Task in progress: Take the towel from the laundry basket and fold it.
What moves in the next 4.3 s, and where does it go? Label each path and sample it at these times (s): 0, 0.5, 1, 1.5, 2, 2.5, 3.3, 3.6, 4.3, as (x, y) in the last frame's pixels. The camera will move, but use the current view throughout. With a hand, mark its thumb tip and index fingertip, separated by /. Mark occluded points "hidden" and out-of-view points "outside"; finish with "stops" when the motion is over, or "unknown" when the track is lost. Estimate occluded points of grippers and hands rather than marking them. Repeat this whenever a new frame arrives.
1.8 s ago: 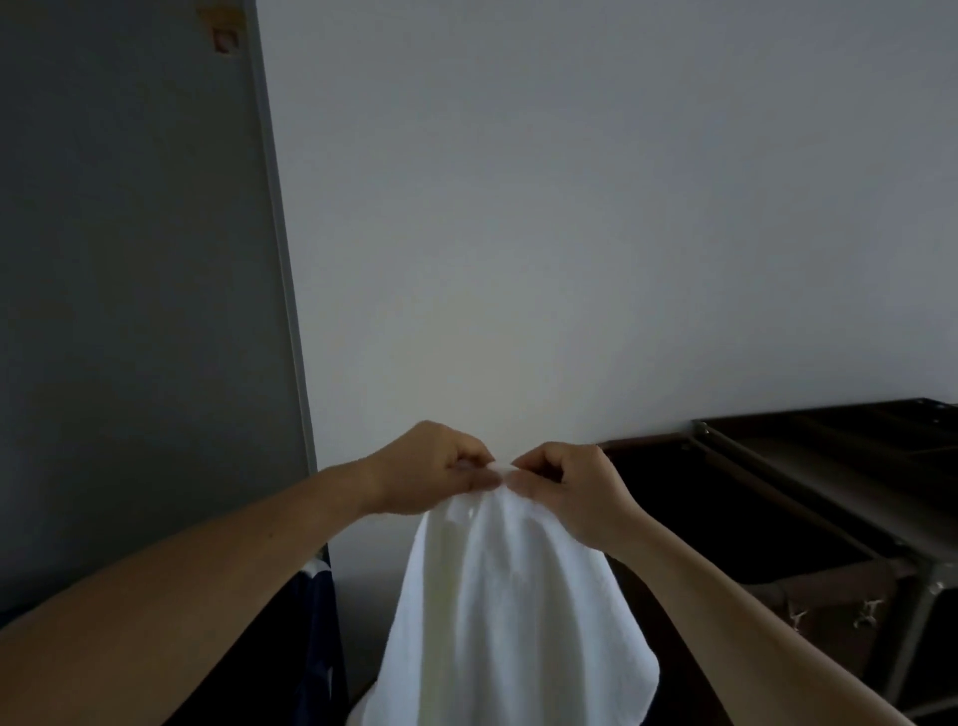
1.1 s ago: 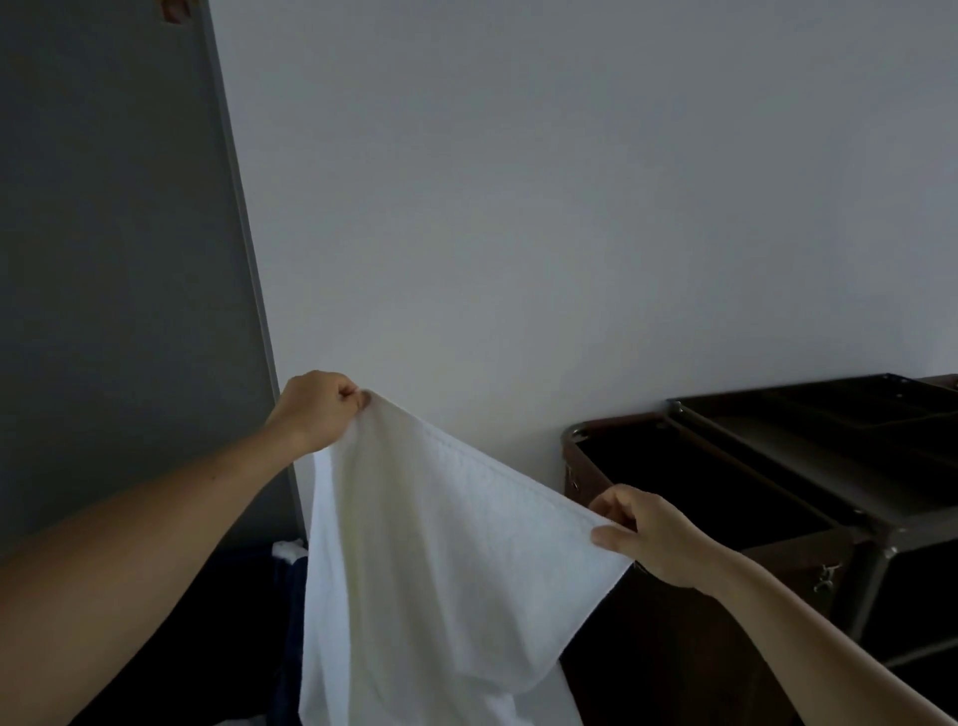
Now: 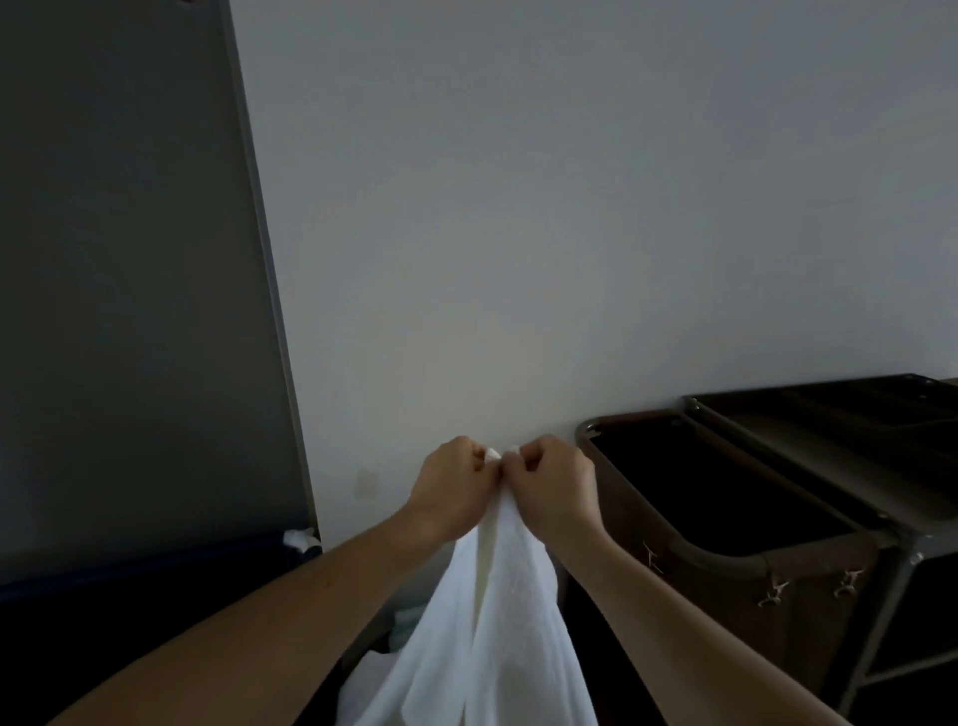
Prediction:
white towel: (486, 629) (465, 643) (443, 532) (423, 518) (420, 496) (356, 566) (449, 560) (442, 565) (424, 557)
left hand: (493, 461)/(476, 489) (497, 491)/(482, 491) (404, 321)/(427, 308) (370, 279)/(390, 265) (276, 288)/(282, 281) (365, 298)/(377, 291) (418, 332)/(429, 322) (416, 337)/(428, 326) (396, 329)/(403, 319)
right hand: (512, 455)/(515, 482) (504, 504)/(469, 494) (538, 515)/(525, 477) (528, 559)/(516, 531) (573, 375)/(580, 402) (454, 531)/(450, 519) (534, 487)/(505, 471) (504, 532)/(495, 515) (507, 609)/(492, 621)

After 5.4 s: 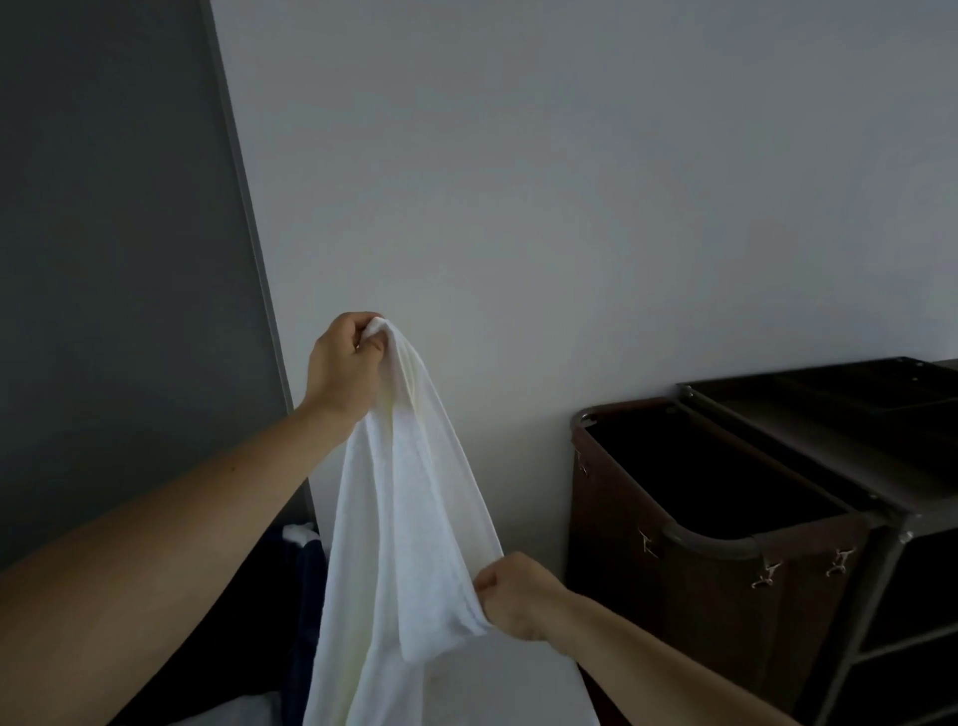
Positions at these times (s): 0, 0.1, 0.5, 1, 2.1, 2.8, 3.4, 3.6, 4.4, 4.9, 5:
white towel: (404, 546) (403, 547) (393, 550) (400, 538) (415, 523) (432, 397) (403, 420) (416, 421) (454, 381) (467, 490) (455, 624)
left hand: (376, 327)/(382, 317) (381, 328)/(388, 318) (367, 325)/(373, 315) (348, 325)/(352, 317) (328, 316)/(335, 307) (203, 208)/(203, 227) (169, 167)/(190, 190) (223, 190)/(218, 218) (286, 170)/(280, 177) (240, 336)/(249, 333) (196, 512)/(225, 486)
right hand: (483, 595)/(475, 610) (478, 613)/(461, 626) (472, 609)/(468, 617) (490, 515)/(506, 523) (562, 517)/(578, 532) (545, 169)/(576, 89) (576, 191)/(571, 203) (583, 172)/(583, 188) (583, 169)/(599, 181) (641, 311)/(648, 322) (653, 432)/(656, 446)

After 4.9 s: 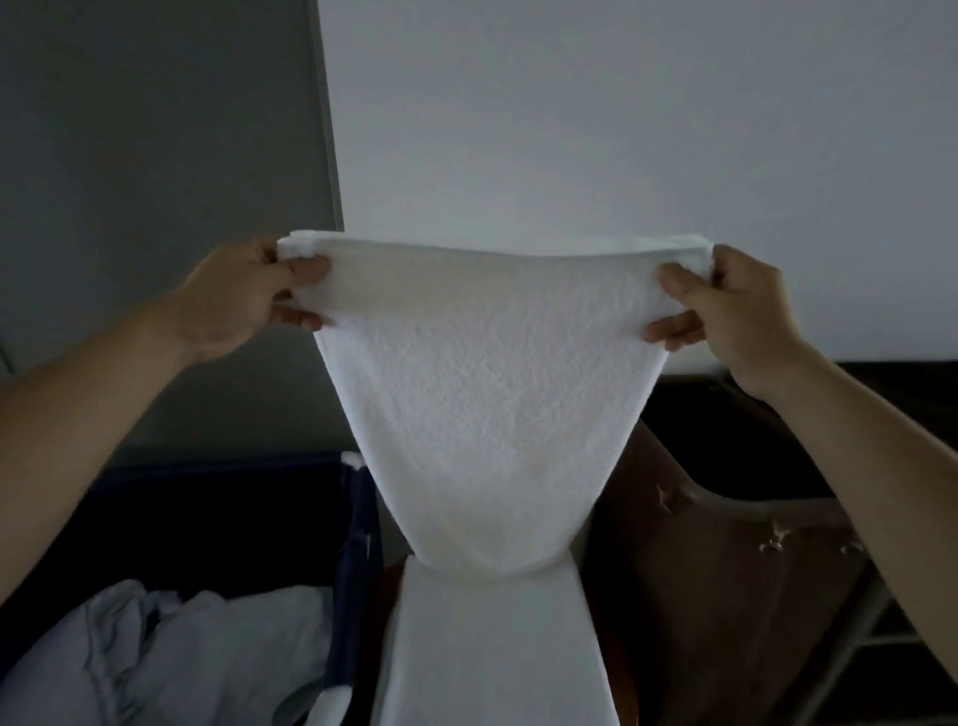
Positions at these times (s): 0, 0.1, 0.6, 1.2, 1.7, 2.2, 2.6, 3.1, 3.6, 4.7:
white towel: (494, 404) (474, 492) outside (490, 690) (488, 661) stops
left hand: (330, 265)/(335, 264) (297, 382)/(313, 376) outside (406, 582)/(398, 584) (407, 560)/(394, 562) (414, 660)/(380, 676) (395, 676)/(373, 711) (398, 725)/outside (397, 713)/outside (417, 714)/outside
right hand: (661, 267)/(666, 277) (654, 369)/(655, 380) outside (559, 584)/(568, 589) (556, 559)/(566, 565) (565, 647)/(585, 661) (599, 652)/(603, 688) (573, 687)/(603, 707) (567, 695)/(583, 705) (565, 681)/(575, 671)

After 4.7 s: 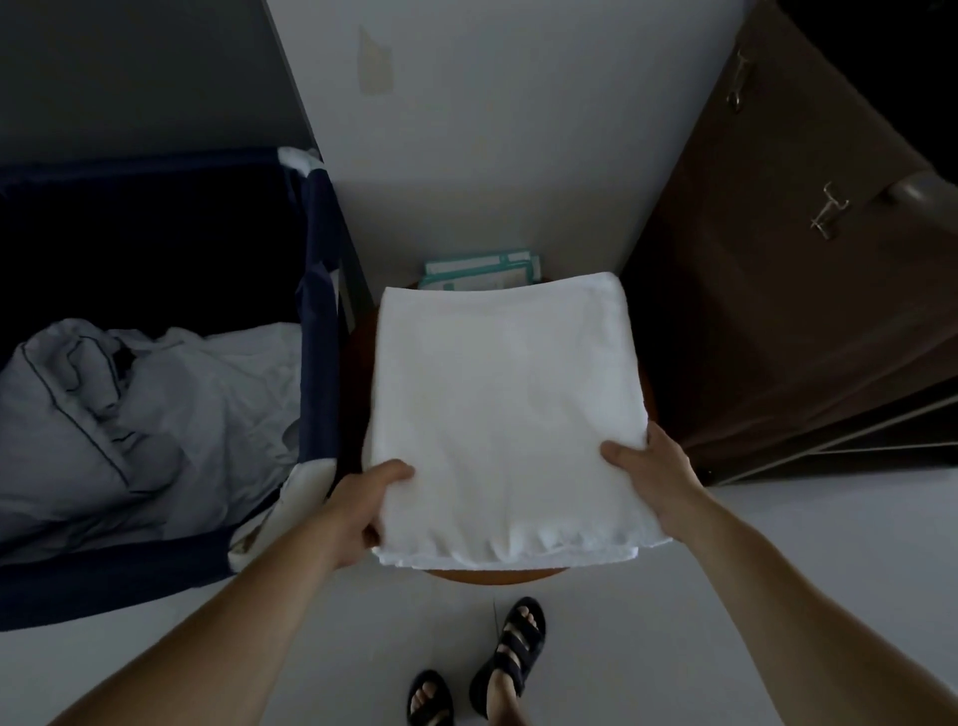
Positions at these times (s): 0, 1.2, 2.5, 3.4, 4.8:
white towel: (506, 419) (513, 403) (512, 338) stops
left hand: (420, 475)/(410, 483) (381, 428)/(376, 452) (500, 351)/(471, 309) (508, 447)/(481, 394) (73, 390)/(93, 369)
right hand: (603, 441)/(615, 430) (636, 403)/(651, 427) (541, 332)/(560, 298) (548, 456)/(569, 400) (153, 417)/(196, 361)

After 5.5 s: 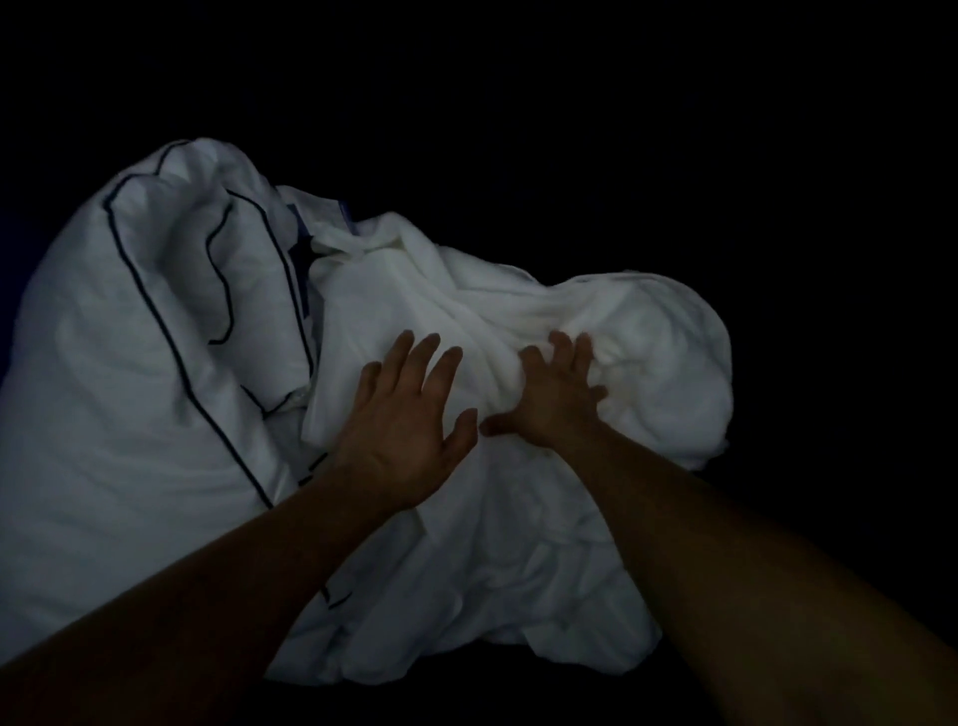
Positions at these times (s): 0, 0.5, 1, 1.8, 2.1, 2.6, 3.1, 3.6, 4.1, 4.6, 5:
left hand: (475, 412)/(450, 352) (565, 590)/(489, 345) unknown
right hand: (478, 422)/(523, 349) (550, 491)/(556, 446) unknown

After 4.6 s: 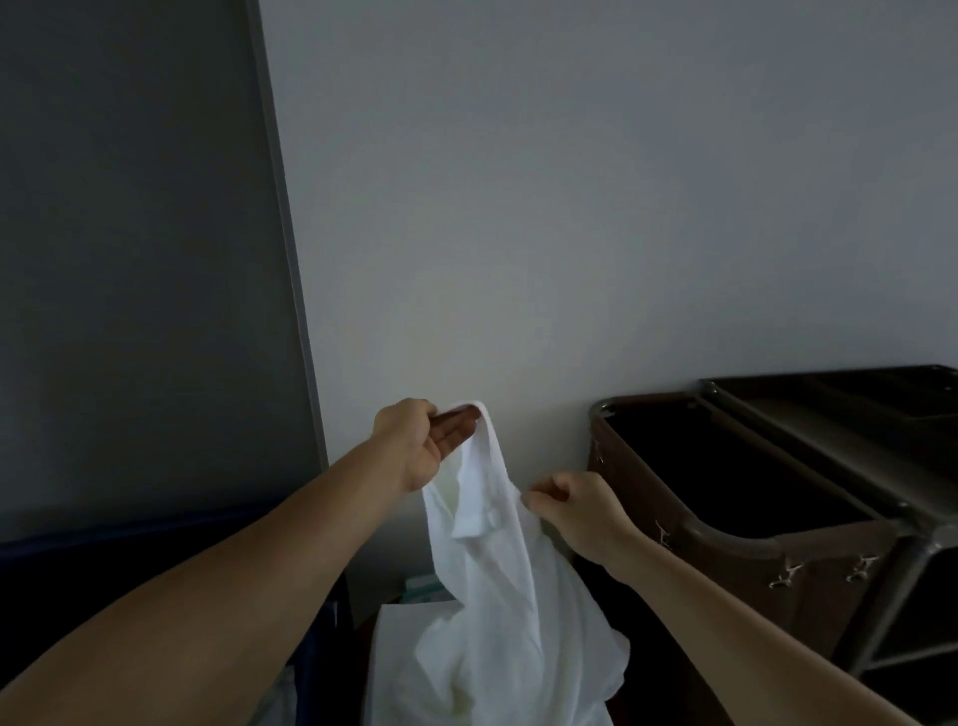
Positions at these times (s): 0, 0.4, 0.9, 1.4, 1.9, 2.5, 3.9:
white towel: (509, 606) (504, 609) (492, 551) (534, 485) (523, 527) (531, 522) (506, 550)
left hand: (434, 418)/(444, 411) (447, 404)/(457, 401) (485, 407)/(478, 407) (410, 439)/(412, 446) (510, 398)/(490, 413) (520, 329)/(501, 361) (519, 363)/(493, 392)
right hand: (521, 493)/(527, 505) (474, 483)/(497, 499) (489, 372)/(495, 354) (667, 228)/(677, 266) (565, 324)/(578, 345) (559, 380)/(553, 374) (509, 398)/(510, 418)

